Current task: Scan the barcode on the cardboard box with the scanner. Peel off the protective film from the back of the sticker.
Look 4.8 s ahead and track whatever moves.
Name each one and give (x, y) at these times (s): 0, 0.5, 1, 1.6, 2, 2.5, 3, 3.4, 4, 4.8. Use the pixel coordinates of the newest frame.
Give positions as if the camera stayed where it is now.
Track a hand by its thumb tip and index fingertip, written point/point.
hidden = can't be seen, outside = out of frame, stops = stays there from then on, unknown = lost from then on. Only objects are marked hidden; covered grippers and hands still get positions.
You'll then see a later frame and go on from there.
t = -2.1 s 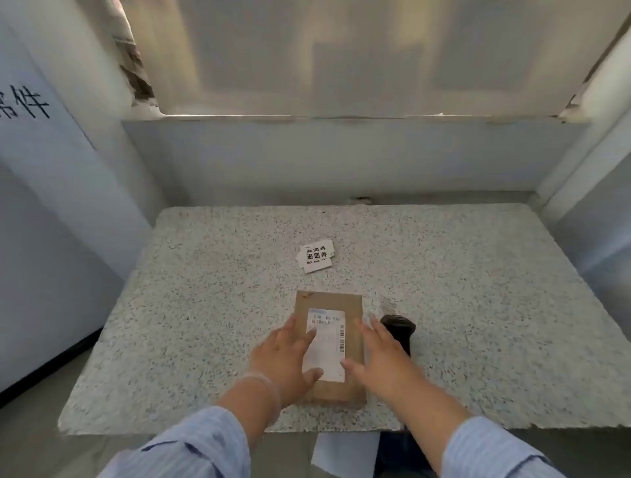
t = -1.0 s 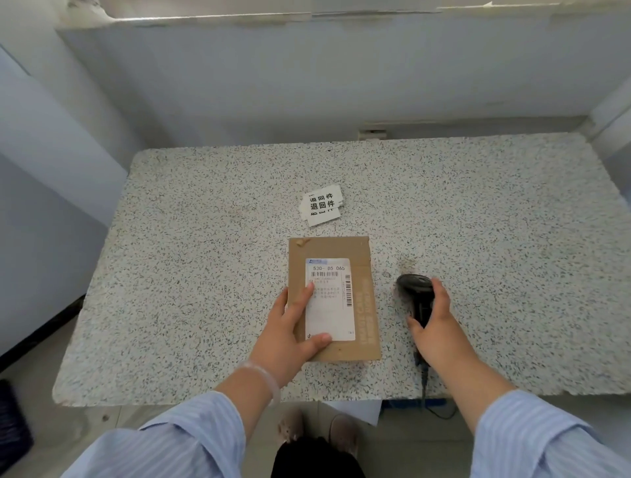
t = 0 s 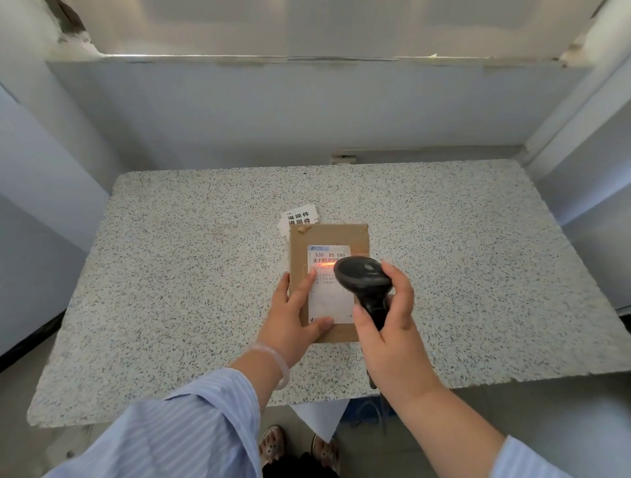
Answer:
brown cardboard box: (328, 283) (330, 288) (326, 312) stops
black handheld barcode scanner: (369, 293) (375, 295) (396, 311) (387, 321) (388, 329) stops
white sticker with black characters: (300, 222) (300, 222) (300, 222) (300, 222) (300, 222) (301, 223) (303, 220) (313, 208) (346, 238) (348, 253)
left hand: (331, 319)/(314, 268) (333, 324)/(316, 274) (326, 344)/(308, 296) (299, 290)/(282, 263) (281, 228)/(285, 221) (296, 223)/(288, 215) (296, 216)/(292, 215) (297, 205)/(297, 198) (320, 244)/(323, 249) (326, 264)/(327, 267)
right hand: (356, 308)/(378, 266) (364, 307)/(391, 263) (386, 318)/(407, 284) (373, 322)/(394, 290) (365, 248)/(365, 235) (312, 218)/(311, 211) (312, 218)/(313, 218) (328, 204)/(327, 203) (370, 229)/(364, 226) (375, 239)/(368, 234)

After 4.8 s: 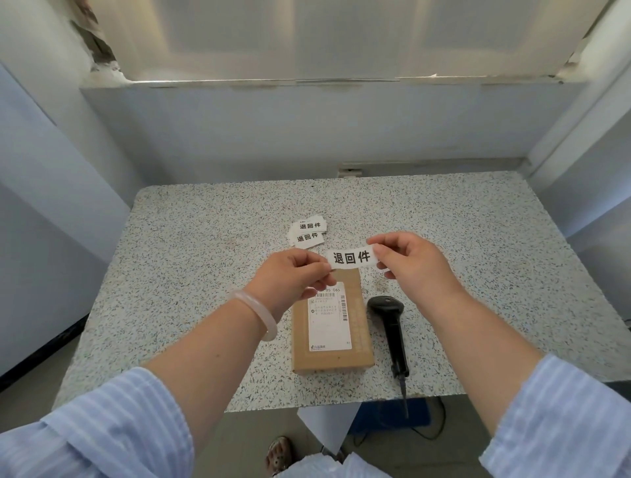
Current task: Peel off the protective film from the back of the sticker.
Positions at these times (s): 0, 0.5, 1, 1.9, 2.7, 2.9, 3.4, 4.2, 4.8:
white sticker with black characters: (351, 257) (352, 257) (351, 260) (331, 265) (333, 264) (339, 257) (342, 264) (330, 273) (328, 269)
left hand: (330, 267)/(331, 270) (327, 265)/(332, 267) (325, 270)/(329, 273) (327, 269)/(330, 271) (336, 268)/(336, 270) (322, 265)/(327, 268) (317, 263)/(322, 270) (325, 274)/(326, 269) (324, 271)/(323, 265)
right hand: (376, 244)/(369, 239) (380, 243)/(371, 240) (378, 244)/(369, 239) (334, 269)/(336, 260) (336, 268)/(333, 264) (355, 252)/(349, 245) (365, 259)/(361, 261) (357, 278)/(352, 278) (356, 277)/(351, 277)

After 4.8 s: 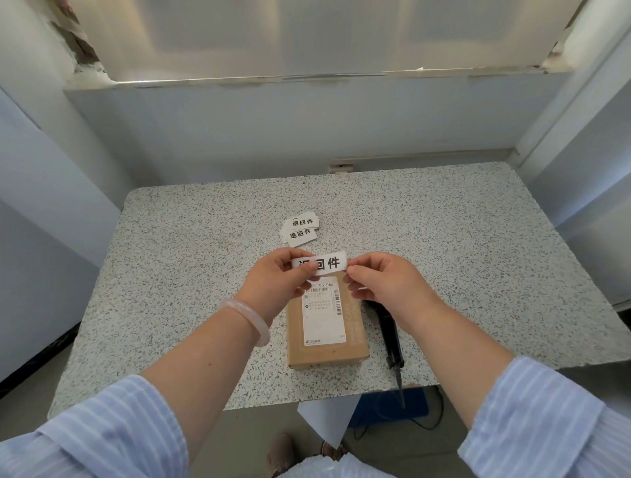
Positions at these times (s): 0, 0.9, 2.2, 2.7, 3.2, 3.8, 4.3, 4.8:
white sticker with black characters: (319, 263) (318, 261) (318, 261) (319, 260) (329, 251) (334, 260) (335, 261) (326, 264)
left hand: (315, 265)/(314, 259) (315, 263)/(314, 254) (316, 264)/(315, 254) (316, 262)/(316, 253) (305, 261)/(307, 259) (308, 264)/(314, 266) stops
right hand: (347, 270)/(342, 270) (344, 266)/(341, 266) (345, 267)/(341, 267) (345, 263)/(343, 267) (356, 262)/(353, 267) (349, 263)/(346, 260) (351, 263)/(343, 256) (341, 259)/(352, 232)

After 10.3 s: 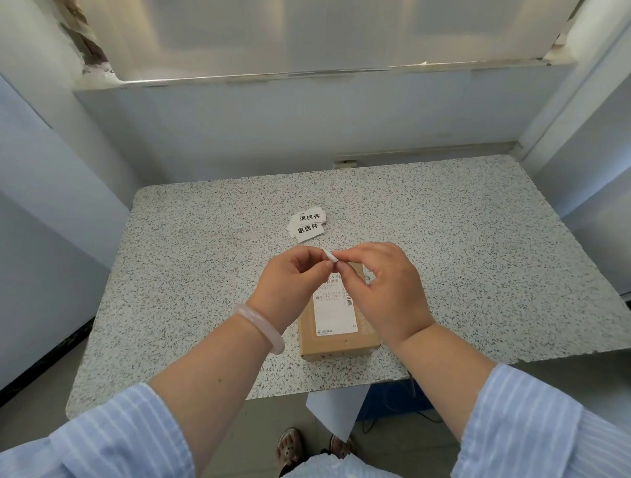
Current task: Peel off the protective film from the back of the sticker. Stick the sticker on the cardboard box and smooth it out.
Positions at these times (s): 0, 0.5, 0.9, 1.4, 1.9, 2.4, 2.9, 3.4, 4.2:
translucent backing film: hidden hidden hidden hidden (328, 273) (267, 283) (216, 283) (204, 278) (204, 278)
left hand: (331, 263)/(336, 263) (331, 262)/(334, 262) (332, 260)/(333, 262) (336, 258)/(337, 264) (327, 266)/(329, 270) (255, 284)/(259, 287) (226, 292)/(218, 282) (325, 264)/(328, 268) (319, 251)/(320, 255)
right hand: (338, 263)/(336, 251) (339, 262)/(336, 251) (338, 261)/(335, 252) (337, 260)/(333, 257) (345, 258)/(345, 262) (355, 253)/(352, 257) (347, 259)/(344, 264) (332, 264)/(331, 271) (348, 249)/(350, 251)

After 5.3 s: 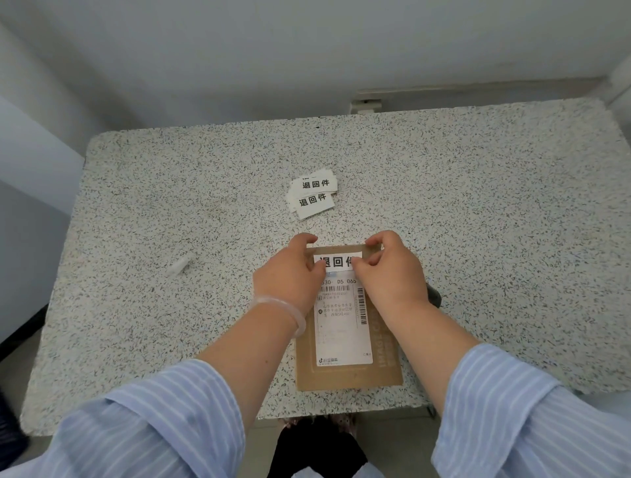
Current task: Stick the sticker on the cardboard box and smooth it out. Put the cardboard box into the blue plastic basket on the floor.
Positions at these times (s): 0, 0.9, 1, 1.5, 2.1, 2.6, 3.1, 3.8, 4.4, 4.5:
brown cardboard box: (345, 318) (345, 318) (345, 318) (346, 317) (344, 318) (304, 332) outside hidden hidden hidden
white sticker with black characters: (338, 261) (338, 262) (338, 262) (338, 262) (337, 265) (290, 272) outside hidden hidden hidden
left hand: (321, 256)/(316, 233) (322, 271)/(316, 241) (322, 290)/(311, 245) (336, 323)/(311, 248) (330, 344)/(312, 272) (299, 370)/(267, 287) outside unknown
right hand: (355, 254)/(367, 241) (360, 261)/(370, 251) (357, 281)/(368, 255) (342, 302)/(359, 250) (344, 331)/(365, 267) (306, 359)/(319, 275) outside unknown

